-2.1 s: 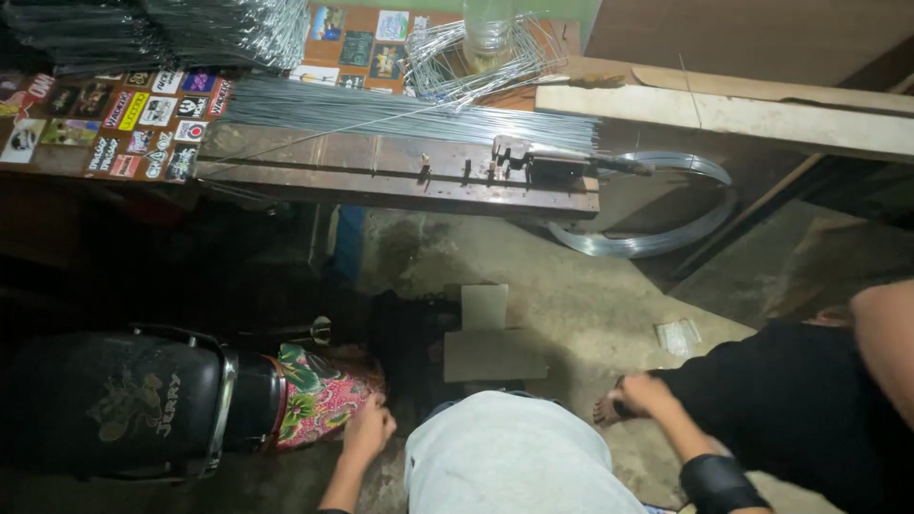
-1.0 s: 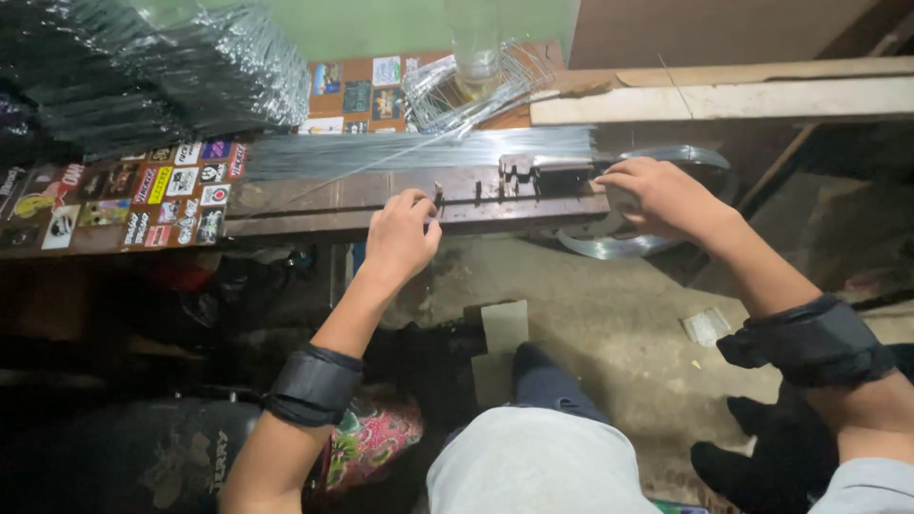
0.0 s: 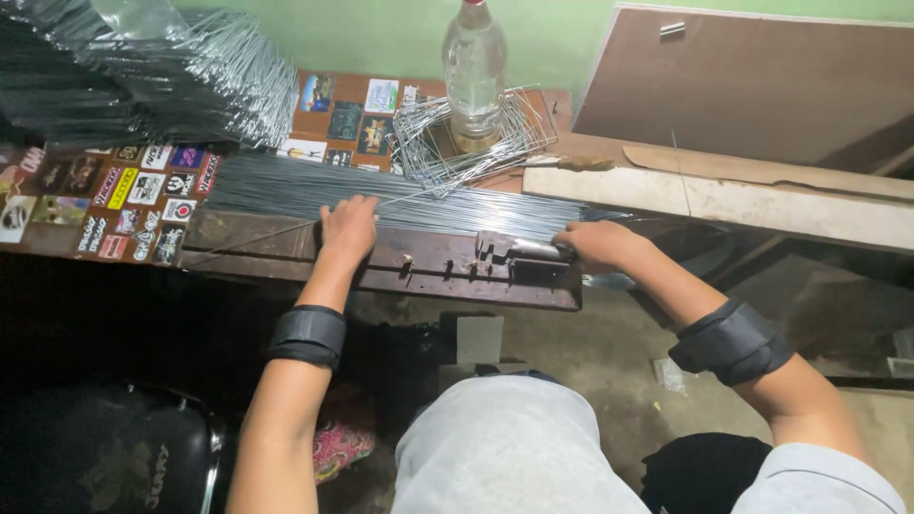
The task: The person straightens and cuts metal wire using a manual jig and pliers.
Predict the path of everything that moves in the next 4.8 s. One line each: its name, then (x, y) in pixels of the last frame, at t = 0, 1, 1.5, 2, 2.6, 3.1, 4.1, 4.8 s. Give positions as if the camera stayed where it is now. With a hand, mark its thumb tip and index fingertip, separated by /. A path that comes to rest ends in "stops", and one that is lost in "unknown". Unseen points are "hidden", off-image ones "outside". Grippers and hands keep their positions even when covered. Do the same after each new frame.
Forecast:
thin metal wire rod: (320, 223) (508, 253) (551, 281) (564, 273) (569, 278) (566, 277) (561, 275) (559, 271)
left hand: (375, 219)/(376, 204) (425, 264)/(444, 248) (412, 278)/(421, 263) (420, 276)/(424, 251) (429, 286)/(427, 253) (428, 281)/(425, 258) (445, 304)/(426, 259) unknown
right hand: (583, 266)/(555, 241) (557, 278)/(541, 255) (614, 301)/(589, 277) (637, 291)/(617, 270) (648, 291)/(629, 273) (639, 290)/(622, 273) (615, 278)/(614, 272) (611, 274)/(616, 273)

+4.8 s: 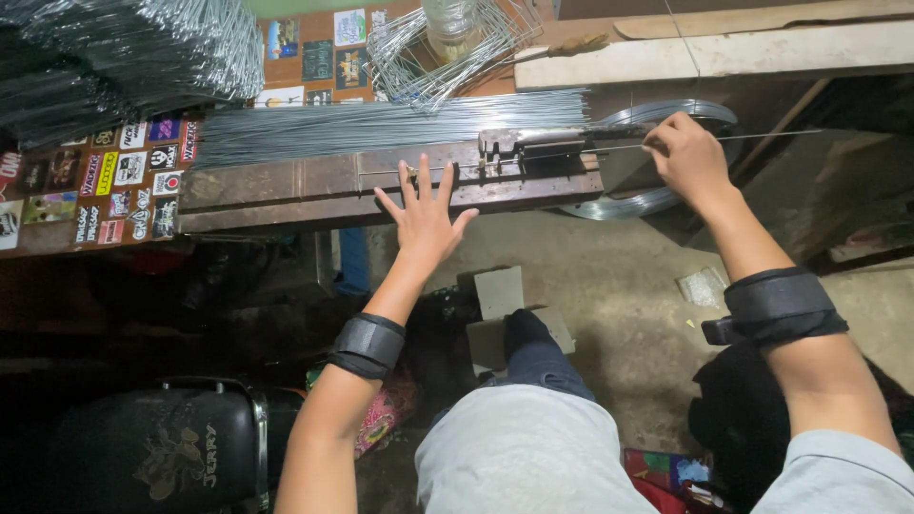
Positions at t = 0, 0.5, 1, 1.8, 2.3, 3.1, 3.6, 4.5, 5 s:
thin metal wire rod: (591, 151) (579, 151) (581, 160) (578, 169) (569, 168) (564, 168) stops
notched metal bending wrench: (560, 140) (560, 140) (556, 137) (632, 88) (642, 69) (571, 85) (575, 82) (598, 90) (624, 76)
right hand: (646, 149)/(651, 145) (625, 148)/(630, 130) (590, 149)/(565, 124) (659, 90)/(650, 79) (635, 84)/(635, 83) (560, 82)/(566, 85) (575, 94)/(576, 91) (596, 98)/(595, 99) (616, 109)/(614, 107)

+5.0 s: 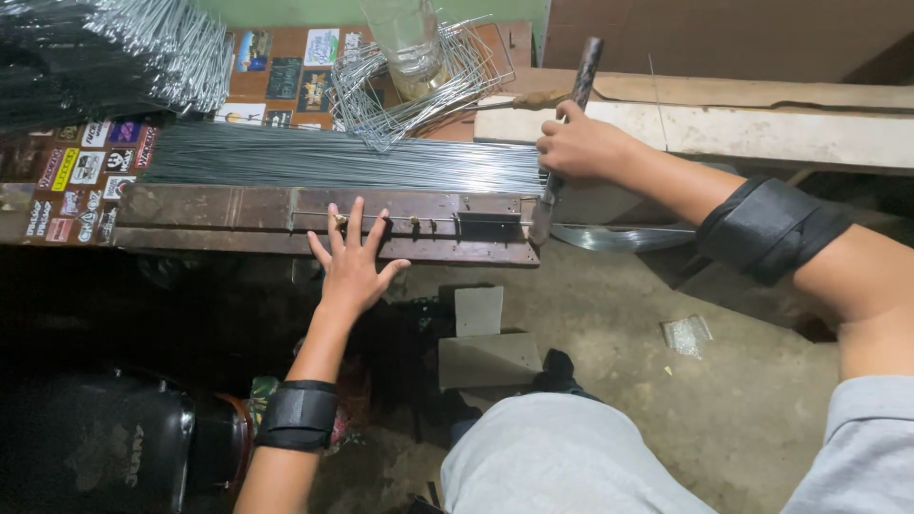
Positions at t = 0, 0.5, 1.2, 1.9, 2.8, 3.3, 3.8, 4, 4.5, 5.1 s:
notched metal bending wrench: (566, 140) (555, 126) (529, 137) (534, 133) (577, 151) (609, 183) (619, 215) (618, 225) (611, 240) (624, 235)
right hand: (563, 168)/(561, 165) (548, 154)/(555, 151) (534, 156)/(538, 152) (527, 152)/(538, 152) (568, 168)/(575, 166) (592, 209)/(599, 201) (591, 227)/(604, 217) (588, 232)/(601, 225) (576, 243)/(593, 236) (598, 240)/(611, 235)

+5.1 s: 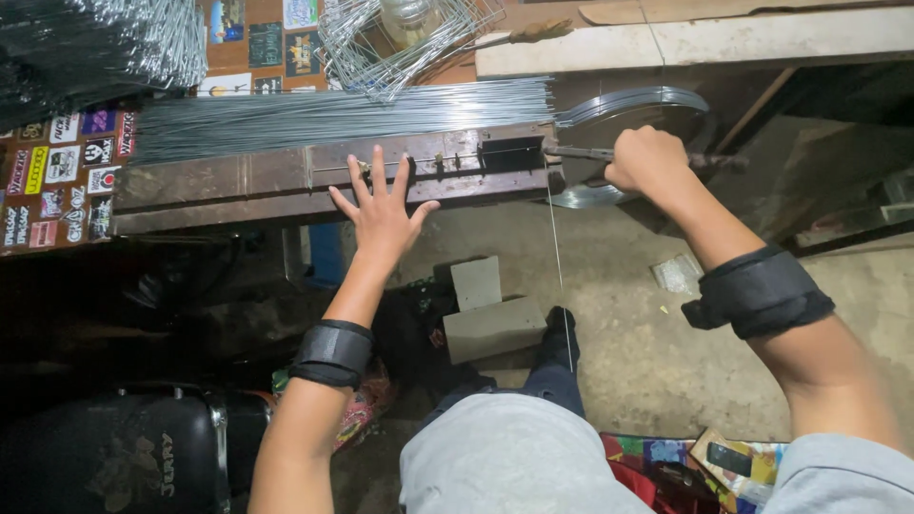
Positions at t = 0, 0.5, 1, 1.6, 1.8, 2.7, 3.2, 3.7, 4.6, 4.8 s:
thin metal wire rod: (540, 150) (543, 150) (547, 139) (422, 175) (428, 206) (442, 174) (457, 167) (467, 167) (467, 172) (472, 173)
notched metal bending wrench: (646, 157) (582, 222) (607, 189) (654, 85) (616, 131) (604, 139) (617, 140) (620, 133) (619, 132) (624, 124)
left hand: (436, 206)/(404, 158) (439, 202)/(405, 155) (424, 154)/(424, 124) (410, 199)/(407, 176) (433, 239)/(424, 200) (453, 245)/(437, 200) (467, 241)/(456, 195) (470, 237)/(459, 197) (493, 208)/(464, 170) (494, 211)/(466, 172)
right hand: (621, 166)/(632, 160) (556, 219)/(550, 218) (578, 194)/(576, 196) (641, 106)/(627, 101) (607, 139)/(601, 132) (607, 151)/(590, 149) (623, 151)/(605, 148) (623, 149)/(613, 139) (613, 155)/(611, 148) (612, 149)/(618, 136)

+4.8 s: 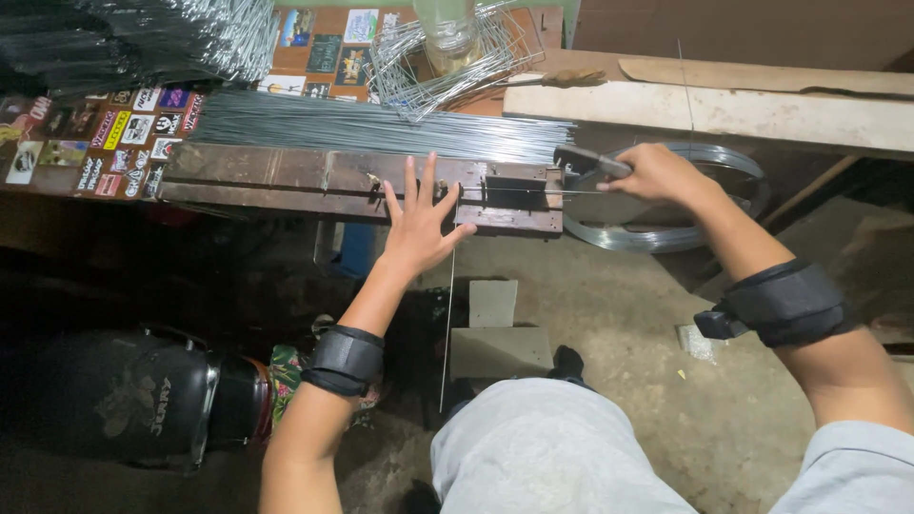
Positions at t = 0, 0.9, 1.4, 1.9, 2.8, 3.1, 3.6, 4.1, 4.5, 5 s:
notched metal bending wrench: (620, 168) (601, 108) (564, 98) (555, 107) (572, 110) (584, 114) (625, 141) (638, 193) (633, 218) (642, 207)
left hand: (474, 229)/(455, 188) (471, 232)/(451, 188) (469, 234)/(450, 190) (468, 232)/(449, 190) (469, 231)/(448, 188) (466, 231)/(448, 188) (465, 227)/(449, 186) (463, 220)/(448, 182) (465, 220)/(449, 180) (458, 217)/(449, 180)
right hand: (604, 190)/(613, 179) (589, 132)/(596, 134) (562, 131)/(566, 131) (561, 136)/(561, 133) (570, 144)/(569, 137) (581, 150)/(578, 140) (602, 172)/(608, 164) (600, 206)/(610, 202) (597, 216)/(607, 214) (604, 213)/(619, 207)

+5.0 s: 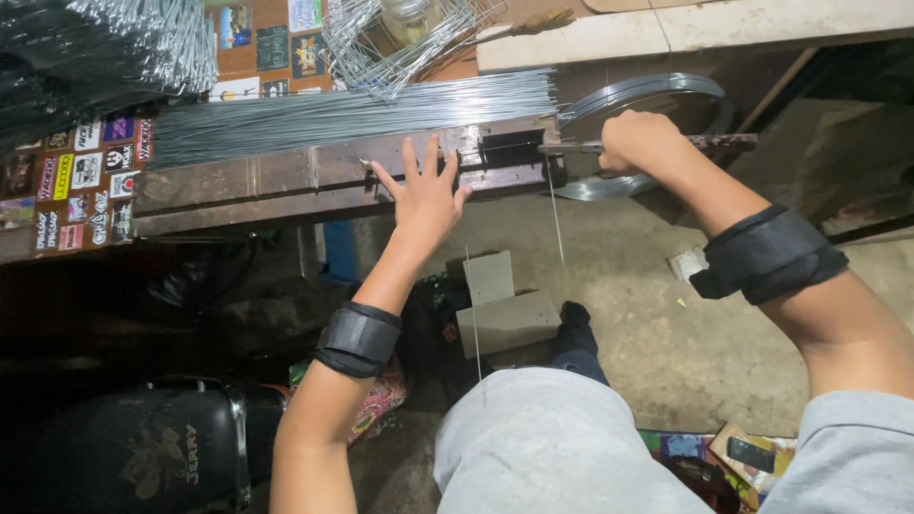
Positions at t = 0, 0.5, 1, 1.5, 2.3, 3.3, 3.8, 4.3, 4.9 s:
thin metal wire rod: (461, 154) (460, 152) (479, 184) (451, 189) (420, 240) (438, 252) (441, 253) (442, 248) (440, 256)
notched metal bending wrench: (648, 144) (589, 204) (578, 176) (581, 173) (544, 148) (574, 157) (584, 150) (590, 142) (583, 133)
left hand: (467, 190)/(451, 154) (470, 187)/(453, 153) (461, 171)/(470, 147) (446, 150)/(452, 156) (420, 214)/(419, 202) (433, 228)/(420, 179) (437, 229)/(421, 180) (437, 217)/(419, 180) (442, 198)/(425, 172)
right hand: (612, 158)/(623, 149) (562, 209)/(567, 215) (546, 185)/(543, 190) (550, 183)/(538, 178) (535, 166)/(534, 151) (586, 157)/(571, 148) (583, 150)/(571, 142) (587, 149)/(571, 137) (564, 149)/(574, 149)

